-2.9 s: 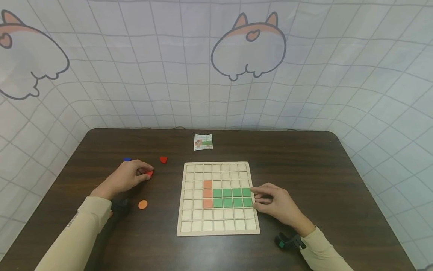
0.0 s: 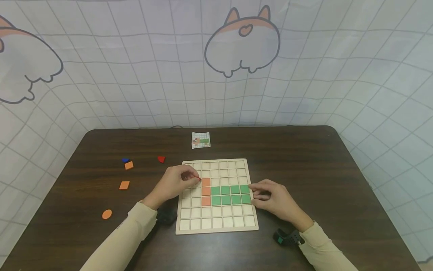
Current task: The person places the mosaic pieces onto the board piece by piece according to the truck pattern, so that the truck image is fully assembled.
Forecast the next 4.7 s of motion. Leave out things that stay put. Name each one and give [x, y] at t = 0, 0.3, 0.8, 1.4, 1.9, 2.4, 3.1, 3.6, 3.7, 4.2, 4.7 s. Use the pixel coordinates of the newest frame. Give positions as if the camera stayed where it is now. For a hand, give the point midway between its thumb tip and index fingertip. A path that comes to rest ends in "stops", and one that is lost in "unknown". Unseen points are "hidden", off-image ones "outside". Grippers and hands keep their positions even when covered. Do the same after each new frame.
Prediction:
left hand: [199, 179] [199, 180] [198, 180] [198, 180] [199, 180] [190, 171] [167, 160] [160, 159] [161, 158] stops

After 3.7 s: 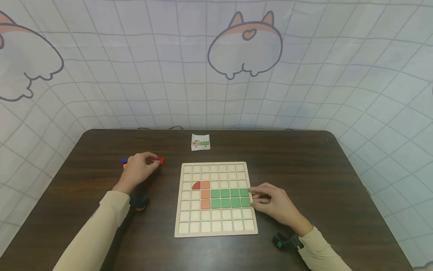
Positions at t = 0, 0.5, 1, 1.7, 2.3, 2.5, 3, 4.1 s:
red quarter-circle tile: [161, 160] [162, 160] [161, 159] [162, 158] [165, 161] [167, 162] [173, 171] [180, 178]
left hand: [161, 160] [163, 159] [164, 159] [164, 157] [167, 159] [169, 161] [175, 168] [182, 175]

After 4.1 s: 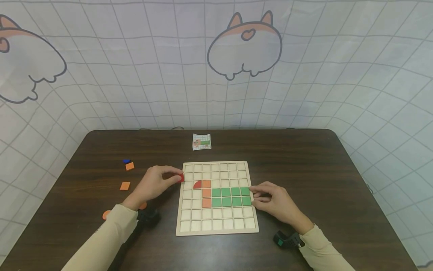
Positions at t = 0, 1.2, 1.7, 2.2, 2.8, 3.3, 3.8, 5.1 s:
red quarter-circle tile: [181, 178] [187, 189] [188, 191] [188, 194] stops
left hand: [183, 175] [189, 185] [191, 189] [190, 191] [190, 190] [174, 178] [153, 164] [133, 159]

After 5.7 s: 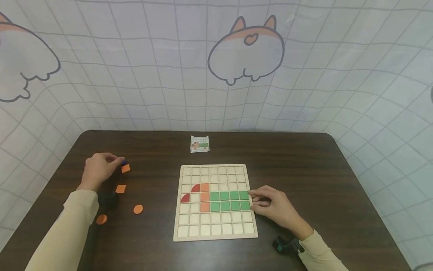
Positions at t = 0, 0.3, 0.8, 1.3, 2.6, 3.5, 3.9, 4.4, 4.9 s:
blue semicircle tile: [124, 163] [123, 162] [122, 160] [123, 160] [125, 162] [140, 166] [156, 173] [174, 182] [186, 191]
left hand: [125, 159] [127, 161] [128, 160] [128, 161] [130, 163] [144, 167] [159, 173] [176, 183] [189, 191]

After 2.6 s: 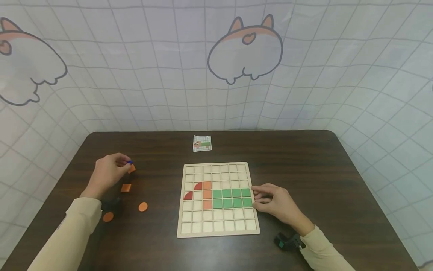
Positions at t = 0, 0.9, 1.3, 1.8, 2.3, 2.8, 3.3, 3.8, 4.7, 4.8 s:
blue semicircle tile: [129, 162] [144, 166] [159, 171] [177, 180] [189, 189] [196, 194] stops
left hand: [134, 163] [148, 167] [163, 172] [179, 181] [192, 189] [199, 194] [201, 195] [201, 196] [198, 194] [196, 193]

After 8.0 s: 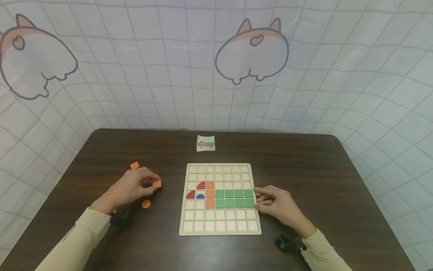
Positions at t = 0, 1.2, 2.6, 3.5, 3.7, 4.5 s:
orange square tile: [157, 184] [190, 197] [200, 205] stops
left hand: [160, 182] [193, 196] [202, 203] [203, 203] [201, 201] [160, 173]

